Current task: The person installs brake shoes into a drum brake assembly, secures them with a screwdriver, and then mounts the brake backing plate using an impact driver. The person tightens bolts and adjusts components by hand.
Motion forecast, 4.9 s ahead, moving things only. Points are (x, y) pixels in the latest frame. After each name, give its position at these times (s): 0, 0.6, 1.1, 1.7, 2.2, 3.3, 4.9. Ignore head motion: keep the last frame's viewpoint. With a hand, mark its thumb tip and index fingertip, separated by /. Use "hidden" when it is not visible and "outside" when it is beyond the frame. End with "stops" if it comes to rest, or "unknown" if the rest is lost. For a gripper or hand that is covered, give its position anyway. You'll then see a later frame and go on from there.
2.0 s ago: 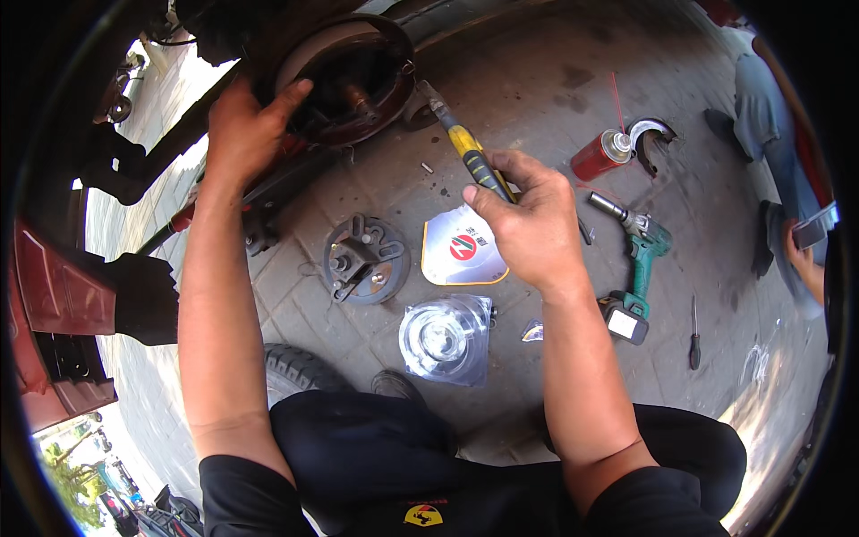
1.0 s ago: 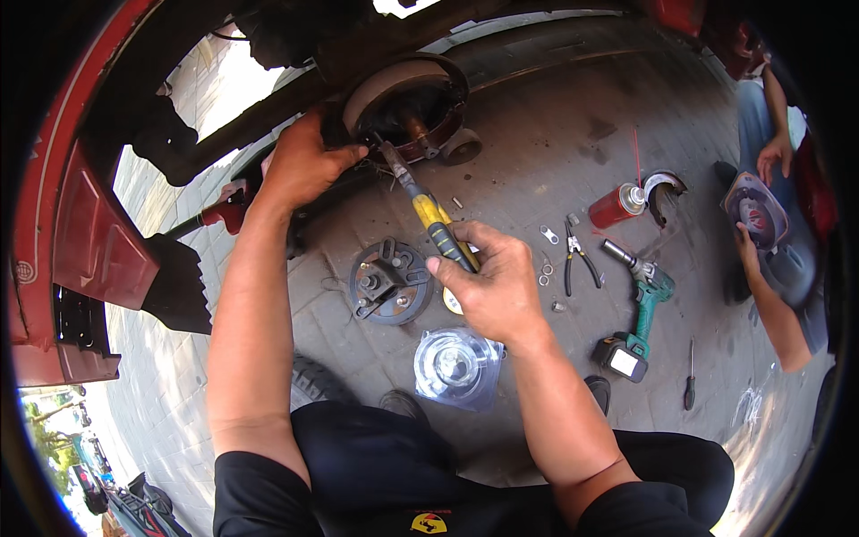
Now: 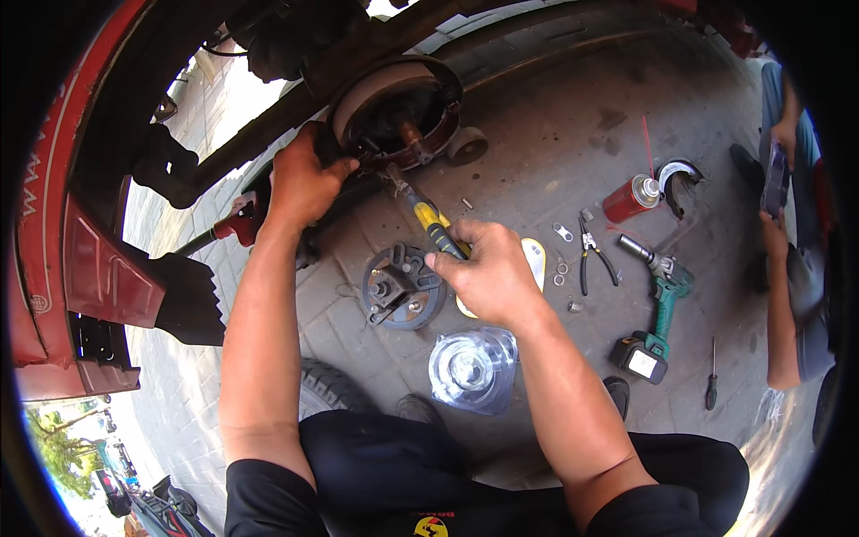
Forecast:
yellow-handled pliers: (425, 215) (415, 198) (422, 220) (414, 208) (454, 275) (438, 338) (486, 238)
pair of curved brake shoes with spring: (396, 114) (394, 116) (391, 118) (397, 116) (394, 116) (396, 115) (416, 135)
left hand: (351, 159)/(326, 129) (357, 164)/(333, 135) (347, 156)/(322, 123) (337, 129)/(313, 103) (350, 141)/(314, 112) (352, 130)/(322, 123) (364, 144)/(359, 100)
right hand: (429, 255)/(446, 248) (414, 236)/(426, 234) (423, 257)/(429, 255) (418, 250)/(430, 235) (465, 307)/(469, 298) (451, 363)/(456, 353) (478, 272)/(475, 250)

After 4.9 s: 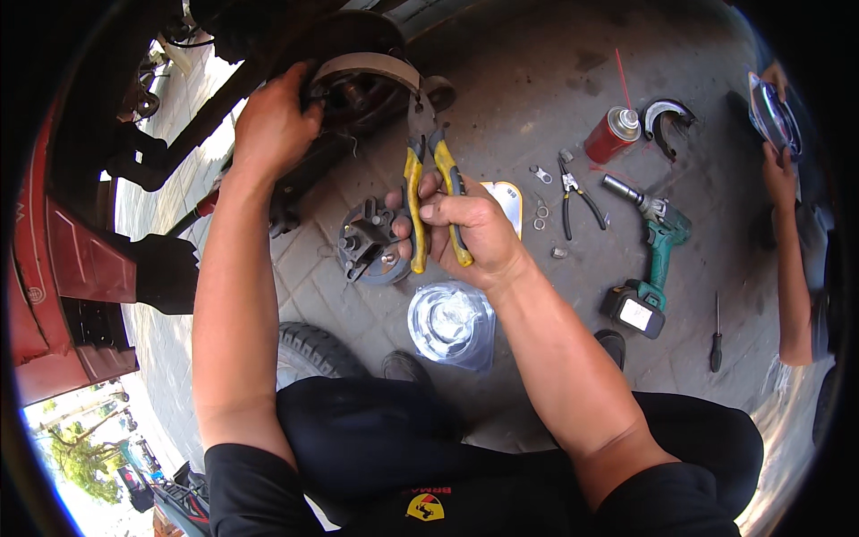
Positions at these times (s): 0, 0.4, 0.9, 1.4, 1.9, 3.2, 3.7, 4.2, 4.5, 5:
yellow-handled pliers: (429, 175) (448, 182) (505, 279) stops
pair of curved brake shoes with spring: (365, 87) (363, 91) (367, 96) (368, 98) (357, 92) (365, 104) (395, 116) (400, 92) (385, 85) (389, 89)
left hand: (313, 103)/(306, 64) (314, 93)/(312, 60) (316, 94)/(315, 66) (311, 104)/(310, 75) (313, 123)/(301, 124) (363, 98)/(356, 90) (373, 144)/(358, 129) (343, 119)/(341, 97) (339, 112)/(350, 95) (350, 119)/(348, 107)
right hand: (427, 212)/(422, 189) (472, 236)/(462, 218) (426, 126)/(438, 120) (387, 83)/(406, 91) (384, 111)/(393, 86) (397, 113)/(412, 91) (405, 87)/(423, 86) (424, 57)/(448, 59) (386, 85)/(425, 55) (382, 75)/(417, 41)

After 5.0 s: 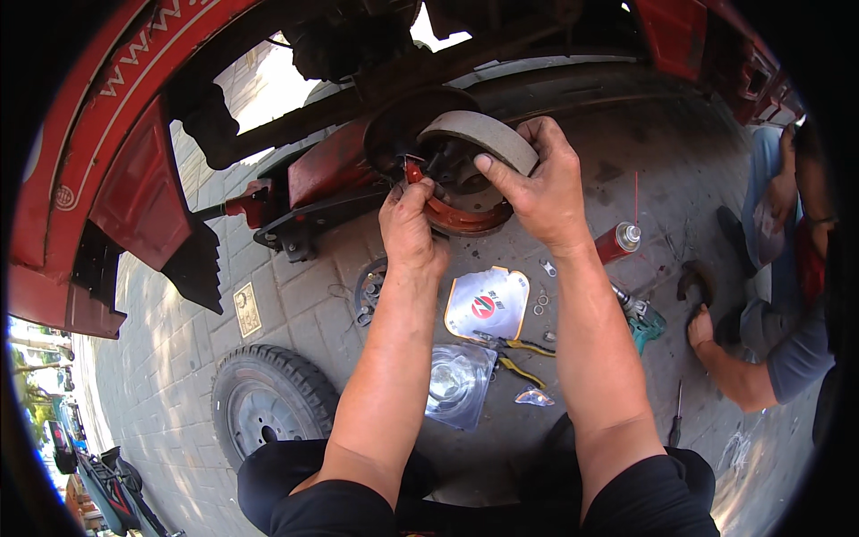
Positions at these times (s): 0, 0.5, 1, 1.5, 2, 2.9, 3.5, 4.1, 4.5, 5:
pair of curved brake shoes with spring: (470, 170) (470, 169) (478, 161) (478, 166) (494, 176) (462, 183) (486, 141) (479, 159) (502, 164) (507, 172)
left hand: (423, 182)/(423, 171) (427, 176)/(420, 167) (432, 171)/(423, 163) (440, 172)/(436, 155) (468, 188)/(468, 167) (432, 164)/(430, 144) (426, 155)/(415, 137) (450, 152)/(440, 140) (460, 169)/(455, 147) (455, 158)/(484, 158)
right hand: (477, 161)/(510, 142) (487, 157)/(506, 157) (509, 144)/(515, 133) (514, 154)/(513, 121) (502, 146)/(520, 124) (489, 227)/(483, 128) (530, 137)/(548, 133) (501, 142)/(504, 163) (518, 141)/(533, 143) (514, 165)/(513, 126)

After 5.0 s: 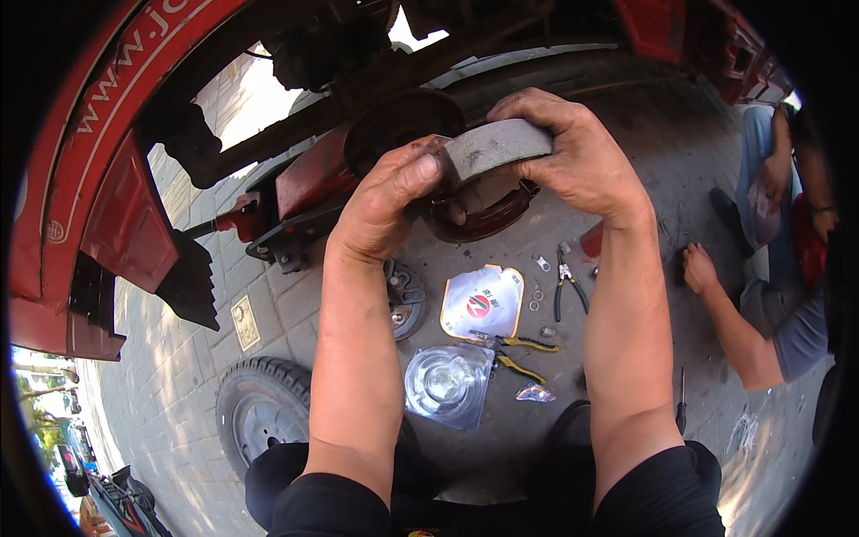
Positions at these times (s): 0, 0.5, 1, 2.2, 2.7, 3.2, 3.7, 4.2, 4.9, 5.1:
pair of curved brake shoes with spring: (489, 172) (488, 174) (469, 185) (428, 168) (406, 155) (378, 164) (390, 159) stops
left hand: (432, 162)/(464, 159) (435, 136)/(469, 164) (403, 183)/(433, 160) (412, 179)/(415, 174) (402, 173)/(373, 170) (367, 156)/(340, 123) (358, 159)/(332, 137) (357, 163)/(334, 142) (365, 168)/(340, 148) (366, 170)/(340, 147)
right hand: (496, 164)/(492, 124) (513, 172)/(525, 109) (502, 221)/(477, 173) (431, 179)/(423, 151) (400, 161)/(391, 123) (380, 147)/(382, 109) (434, 165)/(438, 158) (435, 175)/(440, 166) (435, 166)/(439, 158) (432, 166)/(438, 166)

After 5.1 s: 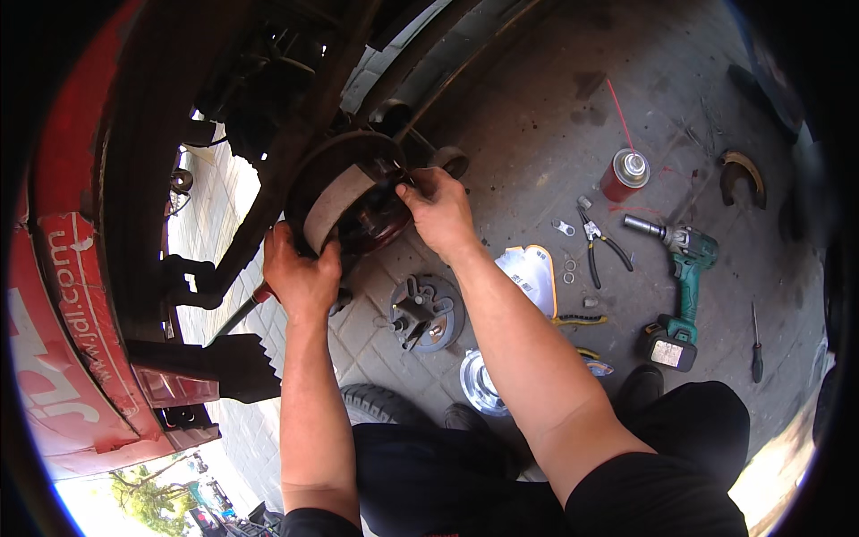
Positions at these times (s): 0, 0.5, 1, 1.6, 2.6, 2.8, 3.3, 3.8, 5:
yellow-handled pliers: (577, 330) (577, 330) (577, 330) (577, 330) (577, 330) (577, 330) (577, 330) (552, 326) (453, 231)
pair of curved brake shoes with spring: (356, 207) (355, 207) (358, 204) (358, 202) (353, 201) (342, 193) (354, 186) (361, 194) (353, 185)
left hand: (330, 232)/(296, 226) (330, 234)/(301, 224) (331, 237)/(308, 224) (333, 229)/(299, 213) (325, 225)/(288, 221) (324, 212)/(283, 197) (323, 205)/(282, 189) (321, 204)/(294, 178) (329, 196)/(298, 174)
right hand: (397, 185)/(408, 178) (395, 186)/(419, 206) (377, 218)/(398, 201) (373, 226)/(390, 211) (380, 172)/(395, 177) (371, 166)/(394, 172) (449, 248)/(468, 253) (575, 332)/(570, 305) (465, 260)/(469, 214)

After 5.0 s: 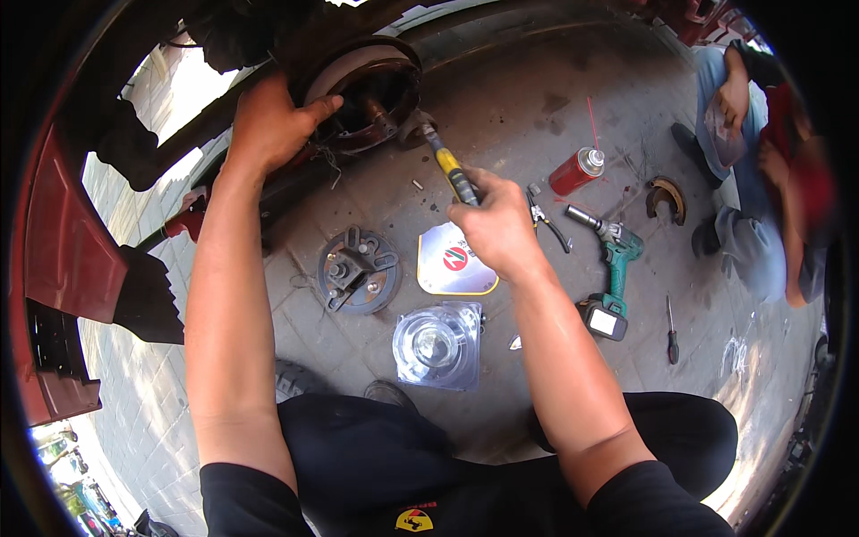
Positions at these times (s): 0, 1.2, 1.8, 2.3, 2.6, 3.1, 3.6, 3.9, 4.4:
yellow-handled pliers: (448, 164) (452, 159) (451, 147) (423, 184) (431, 165) (482, 248) (507, 325) stops
small flat metal retaining plate: (512, 207) (512, 207) (512, 207) (512, 207) (512, 207) (512, 207) (512, 207) (508, 204) (414, 96)
left hand: (336, 95)/(304, 70) (333, 99)/(302, 66) (332, 136)/(288, 95) (332, 140)/(291, 109) (337, 134)/(293, 110) (325, 92)/(284, 69) (359, 69)/(316, 44) (361, 75)/(324, 50) (365, 74)/(323, 53)
right hand: (454, 193)/(457, 158) (451, 192)/(456, 166) (448, 192)/(455, 169) (429, 224)/(435, 192) (423, 200)/(436, 184) (495, 278)/(496, 251) (512, 221)/(516, 207) (515, 223)/(520, 211) (412, 103)/(420, 91)

